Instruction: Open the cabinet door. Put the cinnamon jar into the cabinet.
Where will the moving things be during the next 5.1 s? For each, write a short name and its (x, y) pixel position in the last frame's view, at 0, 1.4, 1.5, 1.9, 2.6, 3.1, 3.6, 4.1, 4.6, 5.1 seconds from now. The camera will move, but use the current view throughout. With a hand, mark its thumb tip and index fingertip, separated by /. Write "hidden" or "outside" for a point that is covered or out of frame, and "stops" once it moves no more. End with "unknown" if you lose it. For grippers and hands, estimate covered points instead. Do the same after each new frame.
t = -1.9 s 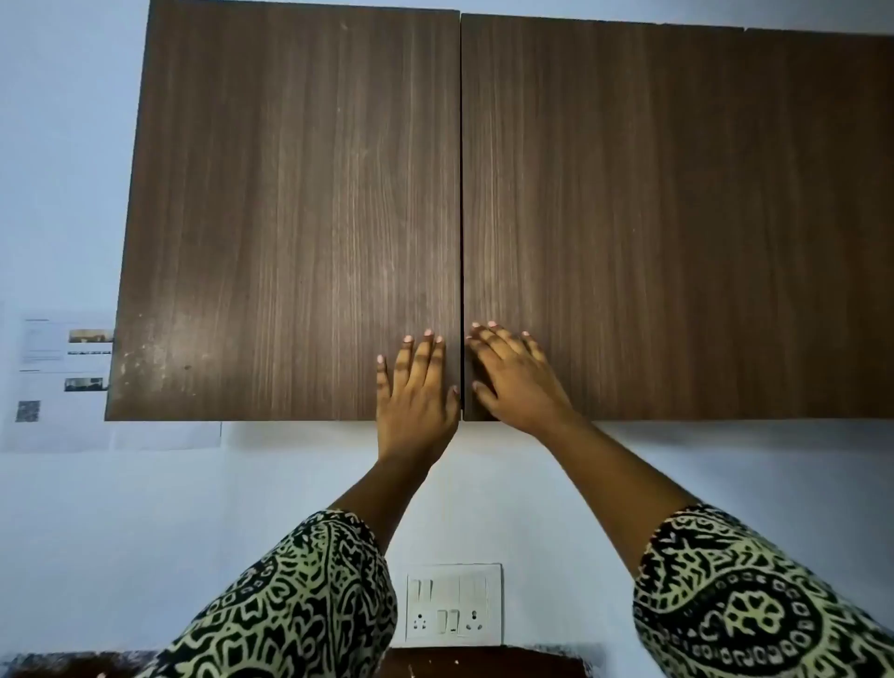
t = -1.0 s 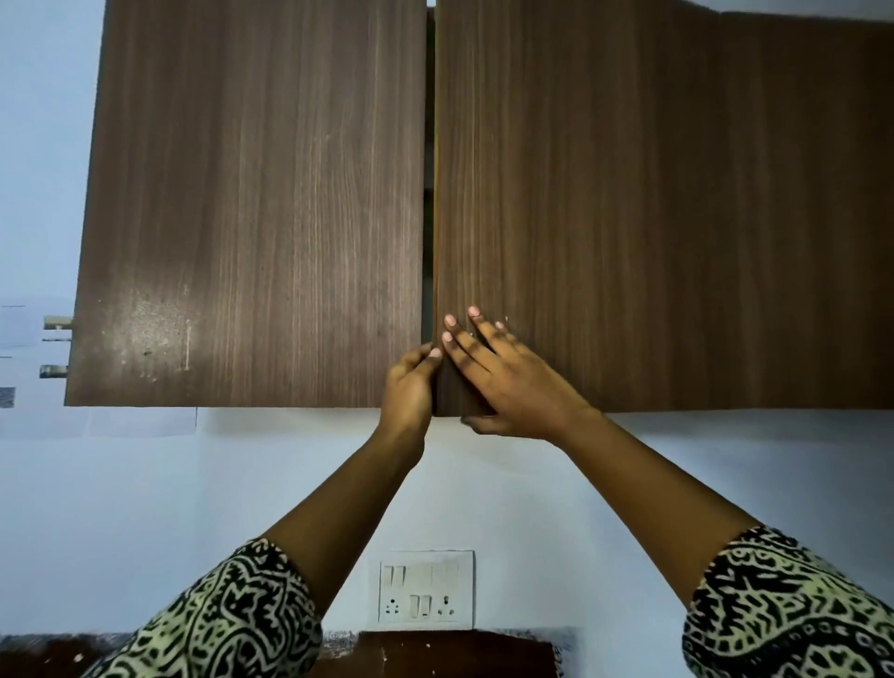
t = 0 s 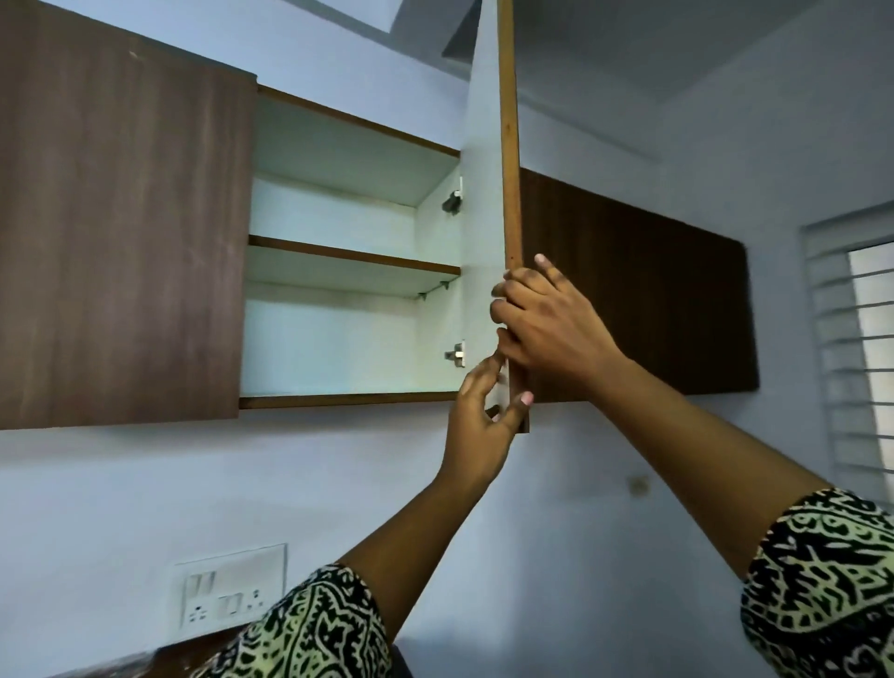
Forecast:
wooden cabinet door with white inside: (492, 217) (561, 258) (561, 258) (561, 258) (561, 258) hidden hidden hidden hidden hidden
wooden cabinet door with white inside: (109, 224) (109, 224) (109, 224) (109, 224) (69, 220) outside outside outside outside outside
left hand: (531, 389)/(507, 346) (529, 379)/(528, 344) (455, 362)/(460, 342) (260, 322)/(276, 321) (227, 321)/(217, 312) (23, 261)/outside outside unknown
right hand: (503, 338)/(504, 319) (537, 331)/(534, 319) (476, 346)/(472, 341) (281, 376)/(270, 367) (228, 367)/(210, 354) outside unknown

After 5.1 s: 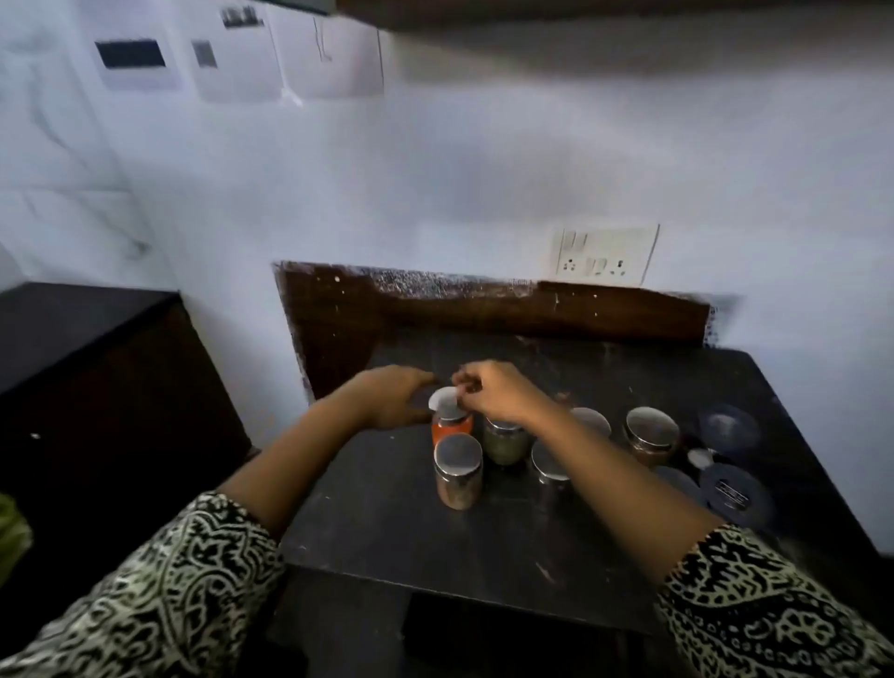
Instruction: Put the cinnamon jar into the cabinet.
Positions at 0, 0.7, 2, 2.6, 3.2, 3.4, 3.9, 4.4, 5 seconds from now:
cinnamon jar with steel lid: (458, 472) (460, 434) (572, 182) (656, 172) (706, 174) (713, 170) (726, 78) outside outside
left hand: (438, 414)/(439, 373) (467, 468)/(456, 428) (586, 200)/(560, 191) (631, 196)/(606, 193) (668, 199)/(645, 191) (683, 213)/(654, 188) (703, 122)/(674, 65) outside outside
right hand: (451, 400)/(453, 382) (471, 480)/(464, 435) (553, 227)/(598, 173) (630, 212)/(656, 179) (693, 209)/(708, 167) (703, 202)/(715, 161) (724, 121)/(707, 92) outside outside

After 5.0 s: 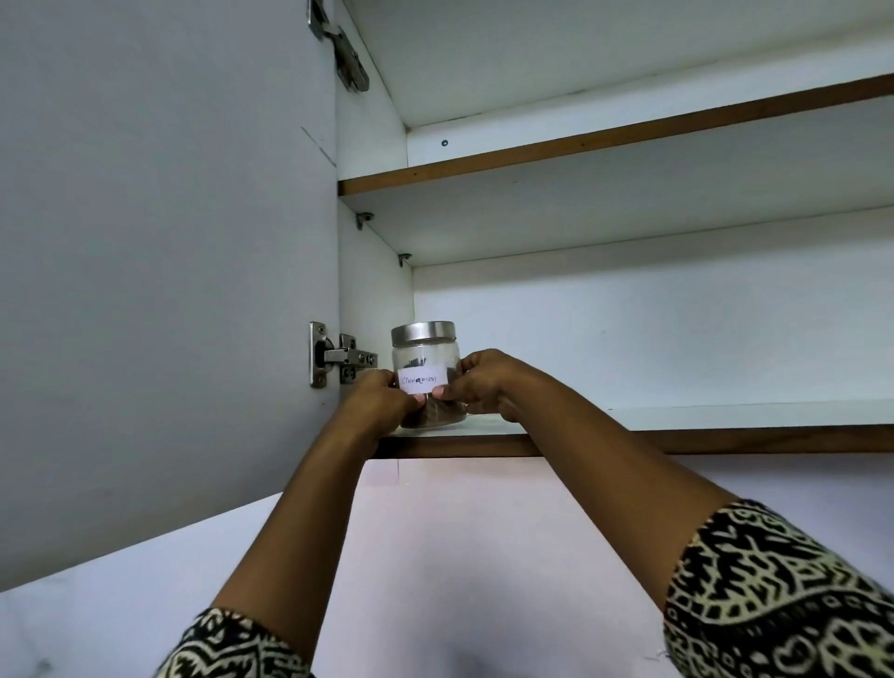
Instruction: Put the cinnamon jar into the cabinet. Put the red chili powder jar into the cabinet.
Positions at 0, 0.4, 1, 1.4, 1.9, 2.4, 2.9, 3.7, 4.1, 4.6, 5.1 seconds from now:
cinnamon jar with steel lid: (427, 375) (419, 381) (406, 371) stops
left hand: (420, 401)/(413, 386) (406, 399)/(391, 391) (414, 405)/(403, 375) outside outside outside outside outside/(866, 591) outside outside outside
right hand: (438, 399)/(445, 386) (415, 400)/(433, 396) (424, 409)/(447, 365) outside outside outside outside outside outside outside outside

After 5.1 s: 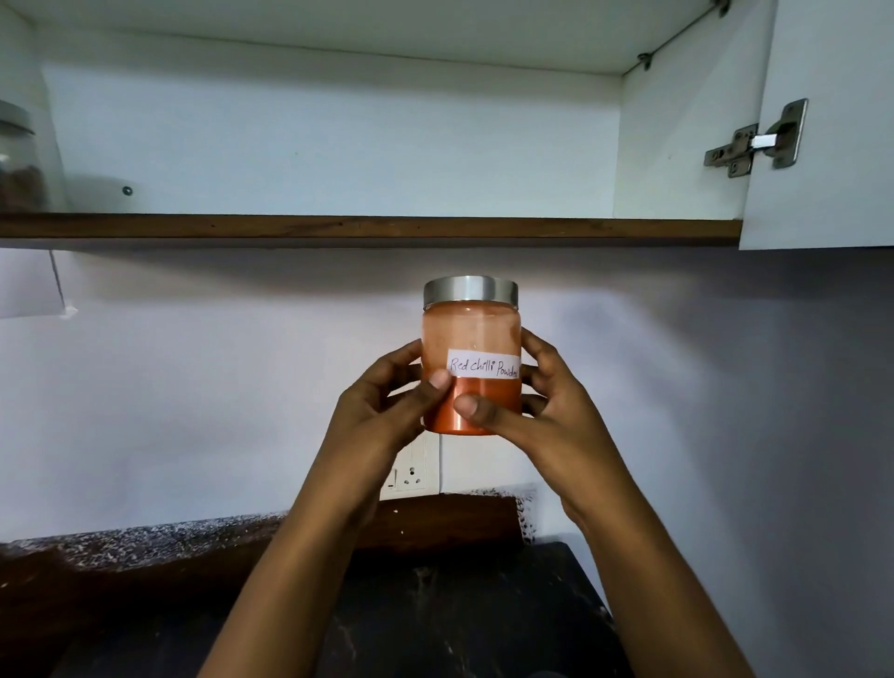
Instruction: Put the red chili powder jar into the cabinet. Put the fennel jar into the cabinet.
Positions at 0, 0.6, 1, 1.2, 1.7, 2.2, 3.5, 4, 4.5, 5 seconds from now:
red chili powder jar with steel lid: (471, 356) (438, 348) (340, 306) (199, 207) (29, 87) (68, 161) (84, 163) stops
fennel jar with steel lid: outside outside outside outside outside outside outside outside outside (182, 657)
left hand: (445, 379)/(438, 339) (412, 390)/(412, 337) (339, 346)/(335, 291) (229, 269)/(234, 212) (14, 126)/(37, 104) (52, 182)/(50, 176) (92, 469)/(100, 425) outside outside (196, 652)/(227, 566)
right hand: (467, 399)/(508, 317) (470, 387)/(469, 332) (378, 354)/(393, 280) (240, 263)/(276, 194) (37, 131)/(100, 98) (67, 189)/(111, 172) (85, 483)/(126, 425) outside outside (215, 656)/(255, 569)

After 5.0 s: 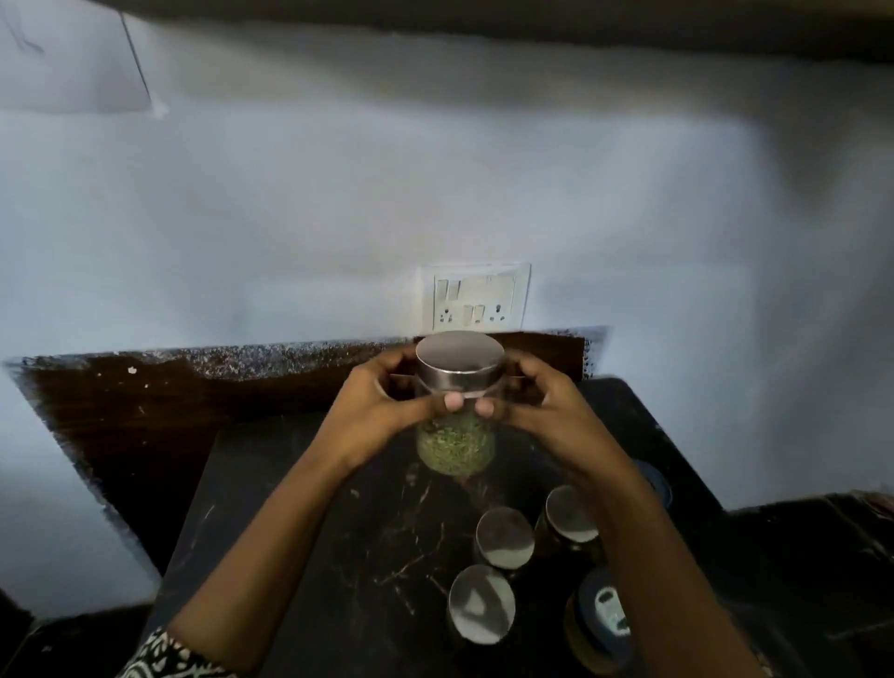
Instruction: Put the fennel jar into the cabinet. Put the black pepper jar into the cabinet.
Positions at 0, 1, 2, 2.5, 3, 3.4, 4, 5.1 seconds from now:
fennel jar with steel lid: (458, 403) (801, 193) outside (874, 132) outside outside outside outside
left hand: (455, 404)/(443, 350) (713, 213)/(633, 177) (820, 179)/(709, 179) (806, 229)/(724, 133) outside outside outside outside
right hand: (474, 407)/(479, 351) (729, 258)/(708, 179) (865, 260)/(795, 160) (849, 219)/(795, 133) outside outside outside outside

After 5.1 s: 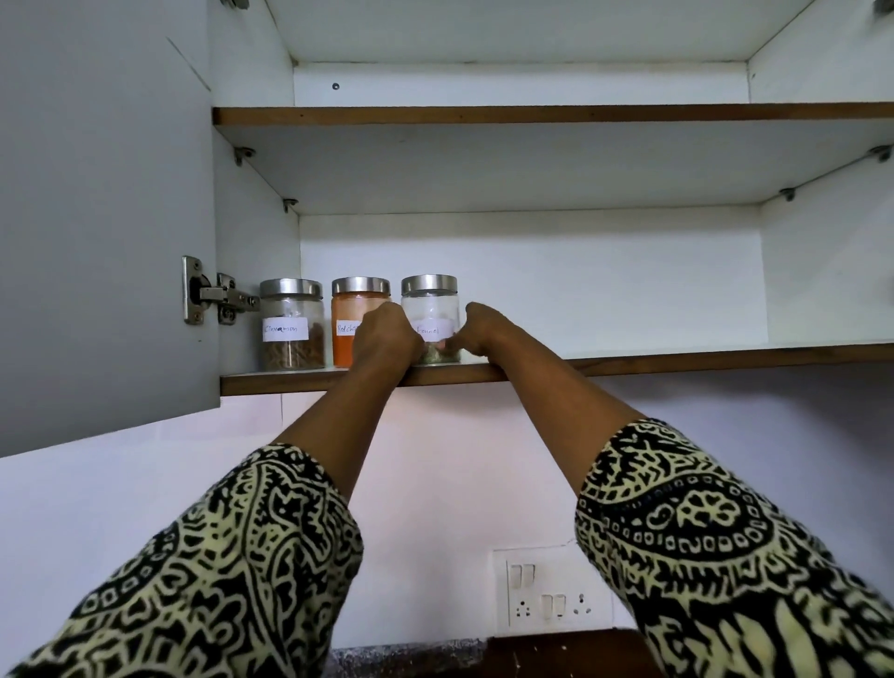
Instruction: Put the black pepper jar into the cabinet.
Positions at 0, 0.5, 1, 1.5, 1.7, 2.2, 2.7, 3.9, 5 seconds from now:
black pepper jar with steel lid: hidden hidden outside outside outside outside (780, 633) outside (893, 519)
left hand: (419, 343)/(401, 331) (488, 512)/(486, 484) outside outside outside outside (792, 615)/(681, 544) outside/(770, 532) (880, 557)/(777, 484)
right hand: (438, 347)/(451, 337) (508, 525)/(507, 483) outside outside outside outside (760, 676)/(756, 535) outside/(882, 536) outside/(844, 479)

